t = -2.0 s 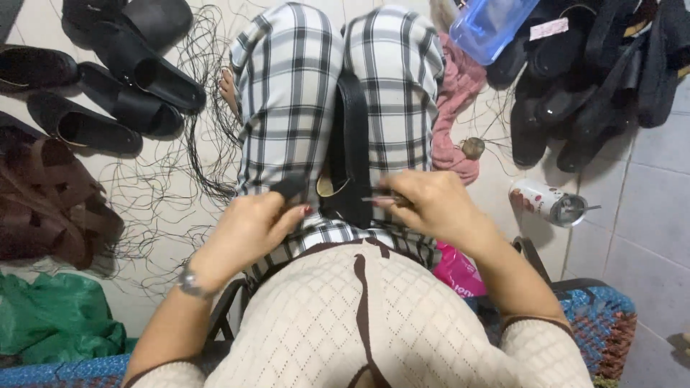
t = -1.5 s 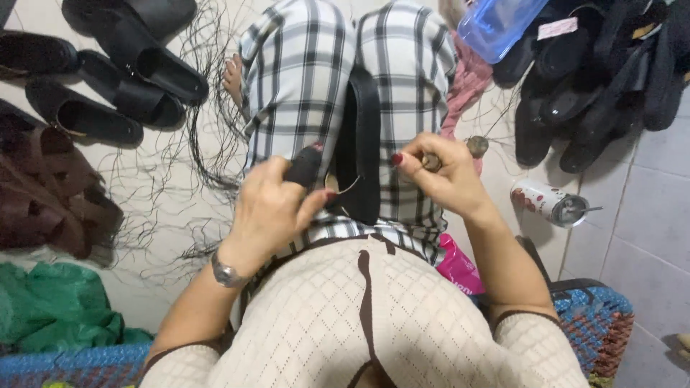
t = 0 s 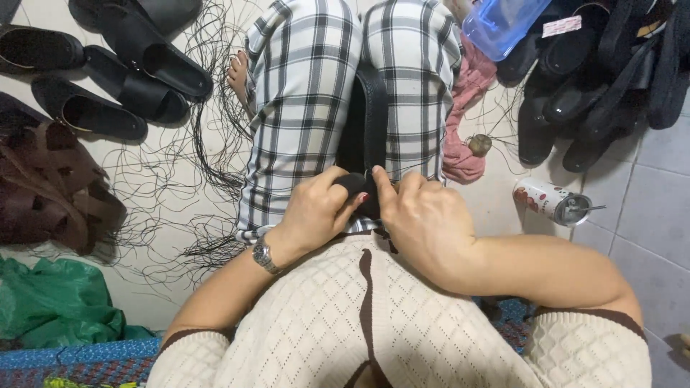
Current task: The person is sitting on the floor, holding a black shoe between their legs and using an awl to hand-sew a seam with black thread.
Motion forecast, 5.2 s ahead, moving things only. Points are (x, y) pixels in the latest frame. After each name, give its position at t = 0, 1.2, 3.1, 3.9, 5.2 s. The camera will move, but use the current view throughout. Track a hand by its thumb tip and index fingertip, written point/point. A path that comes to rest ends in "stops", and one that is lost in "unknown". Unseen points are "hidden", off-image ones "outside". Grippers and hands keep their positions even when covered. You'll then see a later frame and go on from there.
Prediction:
wooden-handled sewing awl: (392, 185) (372, 176) outside (398, 188) (396, 177)
left hand: (363, 195)/(343, 204) (327, 183)/(318, 189) (242, 159)/(236, 153) (323, 212)/(294, 223) (364, 195)/(338, 202)
right hand: (405, 200)/(378, 174) (382, 190)/(380, 181) (648, 154)/(636, 118) (378, 177)/(382, 183) (408, 193)/(380, 172)

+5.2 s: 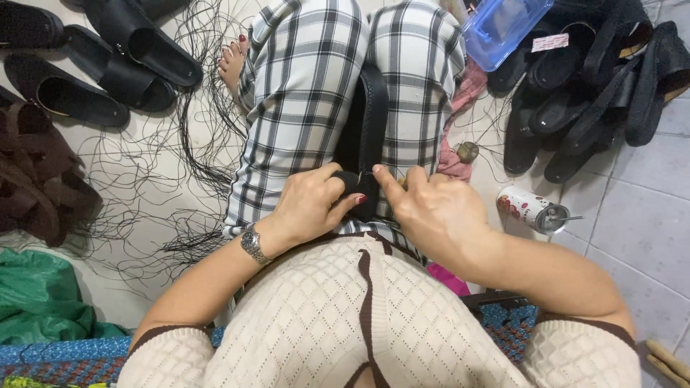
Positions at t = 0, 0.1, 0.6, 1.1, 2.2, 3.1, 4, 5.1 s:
wooden-handled sewing awl: (395, 180) (395, 179) (387, 176) (381, 172) hidden (377, 183) hidden (393, 167)
left hand: (360, 197)/(334, 202) (361, 197)/(334, 202) (359, 198)/(334, 201) (303, 188)/(291, 196) (337, 189)/(344, 175) (318, 184)/(326, 177) (332, 250)/(343, 241) (319, 220)/(296, 237)
right hand: (406, 196)/(379, 174) (404, 197)/(378, 174) (392, 189)/(370, 174) (397, 185)/(391, 177) (464, 225)/(413, 195) (401, 163)/(397, 170) (397, 201)/(391, 206) (366, 165)/(390, 133)

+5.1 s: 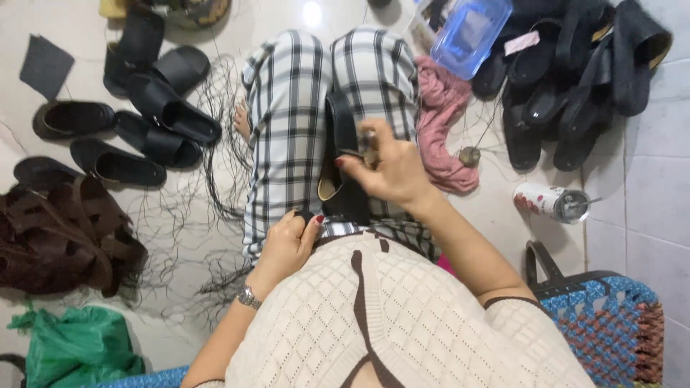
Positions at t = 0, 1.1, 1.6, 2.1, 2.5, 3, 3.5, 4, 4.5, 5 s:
wooden-handled sewing awl: (367, 156) (331, 143) (314, 136) (365, 212) (381, 214) (448, 180) (486, 162) (442, 161) (369, 159) (369, 158)
left hand: (319, 222)/(302, 241) (330, 196)/(319, 197) (317, 188)/(306, 192) (325, 196)/(314, 195) (333, 170)/(329, 169) (313, 161)/(315, 155) (150, 168)/(166, 162) (135, 221)/(113, 239) (314, 140)/(294, 145) (311, 119)/(294, 144)
right hand: (343, 158)/(357, 128) (333, 144)/(339, 90) (320, 136)/(322, 87) (368, 214)/(367, 198) (385, 214)/(371, 204) (480, 164)/(478, 159) (483, 162)/(480, 159) (429, 141)/(417, 120) (371, 169)/(346, 153) (369, 169)/(343, 154)

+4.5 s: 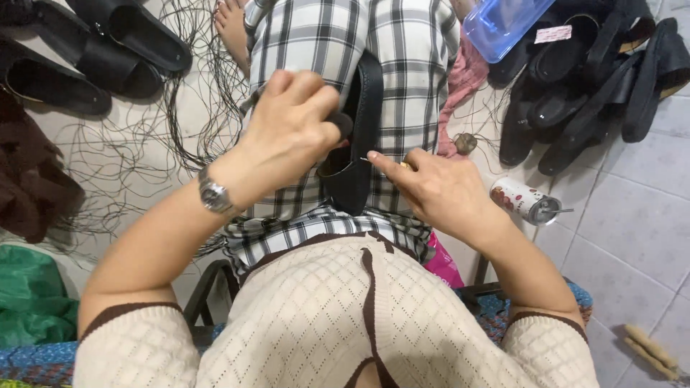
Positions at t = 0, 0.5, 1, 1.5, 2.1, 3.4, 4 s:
wooden-handled sewing awl: (399, 165) (399, 164) (397, 173) (391, 163) (395, 155) (378, 162) (393, 170)
left hand: (339, 130)/(314, 135) (340, 102)/(315, 133) (350, 105)/(329, 129) (349, 102)/(338, 119) (352, 104)/(328, 127) (326, 184)/(322, 179) (341, 184)/(342, 177)
right hand: (397, 176)/(373, 153) (396, 176)/(369, 152) (405, 190)/(373, 153) (389, 175)/(370, 153) (396, 157)/(375, 151) (388, 176)/(381, 165) (399, 183)/(375, 167)

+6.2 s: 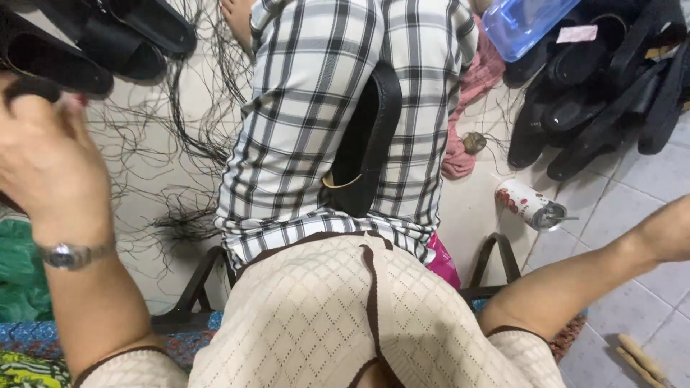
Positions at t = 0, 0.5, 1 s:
left hand: (82, 91)/(52, 108) (345, 196)/(322, 207) (356, 126)/(375, 137)

